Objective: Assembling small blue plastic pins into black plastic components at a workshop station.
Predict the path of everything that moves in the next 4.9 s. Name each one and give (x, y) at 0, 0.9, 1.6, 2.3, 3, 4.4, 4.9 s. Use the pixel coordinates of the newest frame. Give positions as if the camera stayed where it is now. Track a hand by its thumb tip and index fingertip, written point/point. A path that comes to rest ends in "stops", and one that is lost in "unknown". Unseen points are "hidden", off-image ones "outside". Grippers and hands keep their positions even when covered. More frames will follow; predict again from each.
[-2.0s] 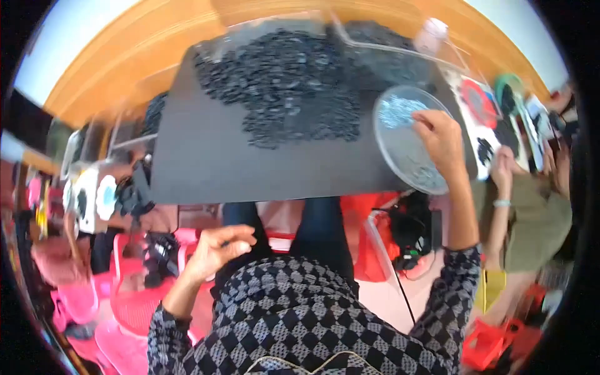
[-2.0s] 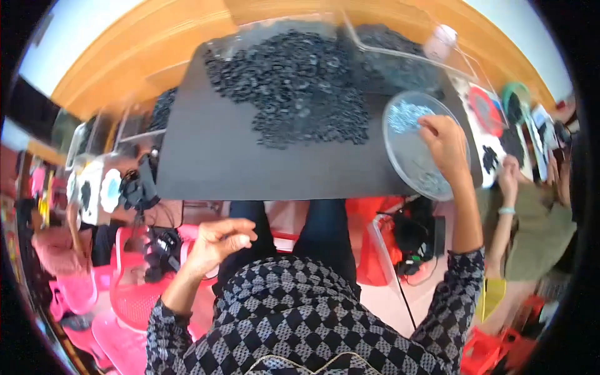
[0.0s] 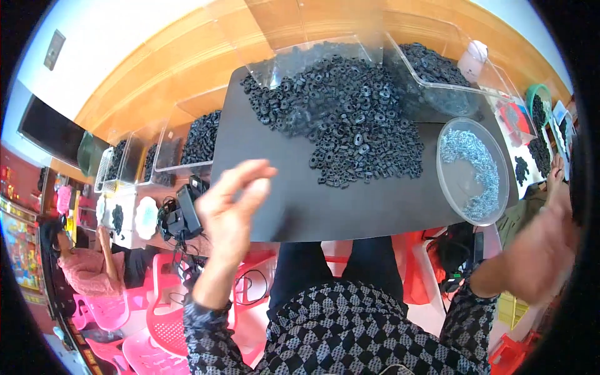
black plastic housing: hidden (297, 166) (356, 205) (358, 209) (357, 212) hidden hidden
left hand: (259, 187)/(258, 165) (297, 173)/(294, 162) (360, 213)/(354, 199) (362, 215)/(357, 199) (361, 218)/(356, 202) (451, 186)/(459, 175) (457, 180)/(465, 173)
right hand: (566, 232)/(566, 190) (476, 182)/(476, 176) (462, 165)/(456, 156) (463, 171)/(460, 165) (469, 180)/(469, 176) (470, 182)/(467, 180) (470, 179)/(465, 180)

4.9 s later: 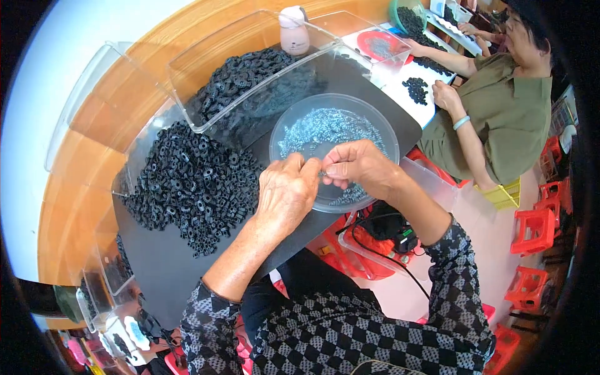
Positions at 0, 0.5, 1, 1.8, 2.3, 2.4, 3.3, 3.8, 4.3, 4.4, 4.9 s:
black plastic housing: hidden (305, 168) (249, 218) (237, 250) (238, 260) (237, 263) (220, 276) (220, 276) (219, 275) (218, 272) (213, 267)
small blue spring pin: (322, 172) (299, 189) (271, 208) (239, 247) hidden hidden hidden hidden hidden hidden hidden
small black plastic insert: hidden hidden hidden hidden hidden hidden hidden hidden (236, 247) (233, 253) (226, 268)
left hand: (314, 178)/(316, 167) (302, 171)/(303, 154) (238, 215)/(246, 207) (241, 255)/(238, 244) (243, 263)/(239, 255) (242, 267)/(238, 258) (222, 281)/(217, 271) (221, 280)/(218, 272) (220, 278)/(218, 269) (220, 275)/(217, 266) (216, 270)/(210, 261)
right hand: (328, 168)/(325, 170) (331, 166)/(332, 152) (283, 211)/(280, 199) (247, 246)/(246, 237) (242, 256)/(245, 251) (240, 259)/(245, 257) (241, 237)/(234, 229) (239, 230)/(235, 227) (244, 248)/(240, 242) (241, 254)/(236, 248) (233, 267)/(226, 258)

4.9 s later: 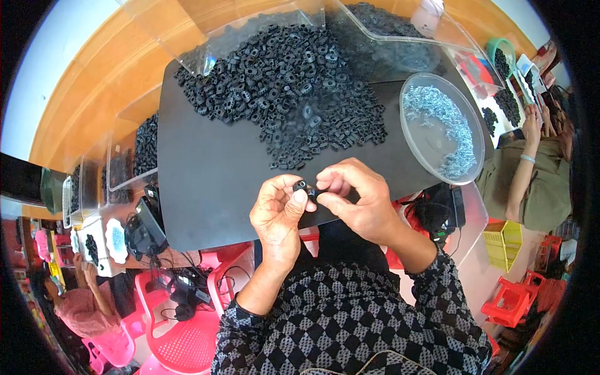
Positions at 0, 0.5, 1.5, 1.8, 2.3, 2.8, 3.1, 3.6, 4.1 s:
black plastic housing: (300, 187) (306, 188) (313, 199) (311, 201) (310, 204) (309, 207) (309, 204) (315, 197) (314, 203)
left hand: (304, 191)/(297, 178) (309, 192)/(303, 179) (317, 204)/(318, 192) (315, 205)/(316, 194) (313, 210)/(314, 199) (312, 210)/(316, 201) (310, 207)/(313, 198) (313, 200)/(316, 193) (306, 199)/(315, 203)
right hand: (324, 195)/(326, 181) (320, 195)/(322, 191) (327, 195)/(331, 193) (324, 195)/(330, 192) (325, 203)/(330, 204) (324, 209)/(331, 206) (323, 213)/(330, 206) (316, 210)/(329, 196) (312, 211)/(324, 197)

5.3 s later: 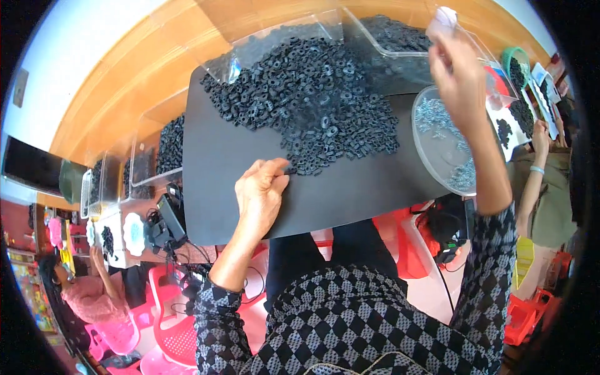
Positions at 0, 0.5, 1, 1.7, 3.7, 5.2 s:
black plastic housing: hidden hidden (329, 155) (310, 188) (313, 203) (321, 202)
left hand: (283, 179)/(284, 164) (291, 178)/(293, 164) (308, 173)/(304, 158) (306, 191)/(306, 179) (316, 209)/(312, 200) (325, 210)/(322, 197)
right hand: (434, 55)/(432, 43) (341, 136)/(345, 129) (333, 157)/(335, 147) (321, 193)/(321, 182) (449, 145)/(449, 142) (329, 233)/(322, 206)

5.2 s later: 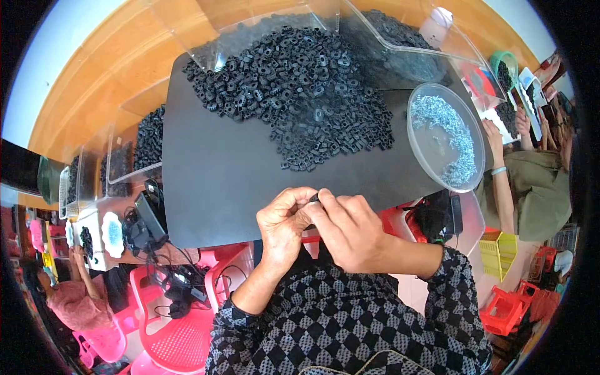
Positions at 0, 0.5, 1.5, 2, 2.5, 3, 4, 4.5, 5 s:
black plastic housing: (314, 198) (294, 201) (292, 192) (293, 190) (312, 203) (318, 209) (320, 210) stops
small black plastic insert: hidden hidden (306, 197) (306, 198) (331, 195) (328, 204) (329, 204) (328, 212) hidden
left hand: (318, 206)/(314, 193) (296, 208)/(293, 196) (296, 198)/(292, 184) (298, 199)/(291, 186) (313, 208)/(310, 194) (319, 213)/(318, 200) (324, 215)/(323, 205) (323, 218)/(320, 209) (320, 216)/(319, 210)
right hand: (326, 231)/(319, 202) (321, 173)/(313, 164) (315, 200)/(311, 191) (310, 203)/(314, 191) (340, 195)/(339, 190) (333, 207)/(335, 201) (335, 206)/(340, 202) (337, 225)/(347, 218) (330, 227)/(336, 217)

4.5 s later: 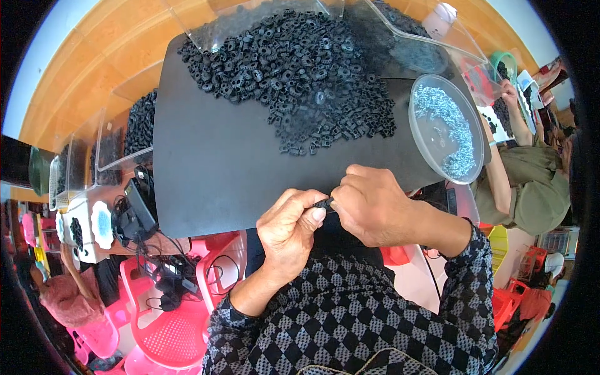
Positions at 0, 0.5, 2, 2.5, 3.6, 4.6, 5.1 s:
black plastic housing: (322, 204) (321, 203) (437, 61) hidden hidden hidden hidden
small blue spring pin: hidden hidden hidden hidden (429, 133) (352, 186) (335, 189)
left hand: (325, 206)/(322, 196) (321, 205)/(319, 198) (265, 168)/(263, 153) (311, 114)/(303, 103) (333, 197)/(325, 189) (342, 197)/(337, 185) (329, 196)/(325, 189)
right hand: (339, 214)/(350, 207) (332, 217)/(339, 205) (424, 66)/(439, 63) (434, 19)/(440, 3) (432, 138)/(437, 136) (361, 186)/(362, 180) (344, 193)/(337, 181)

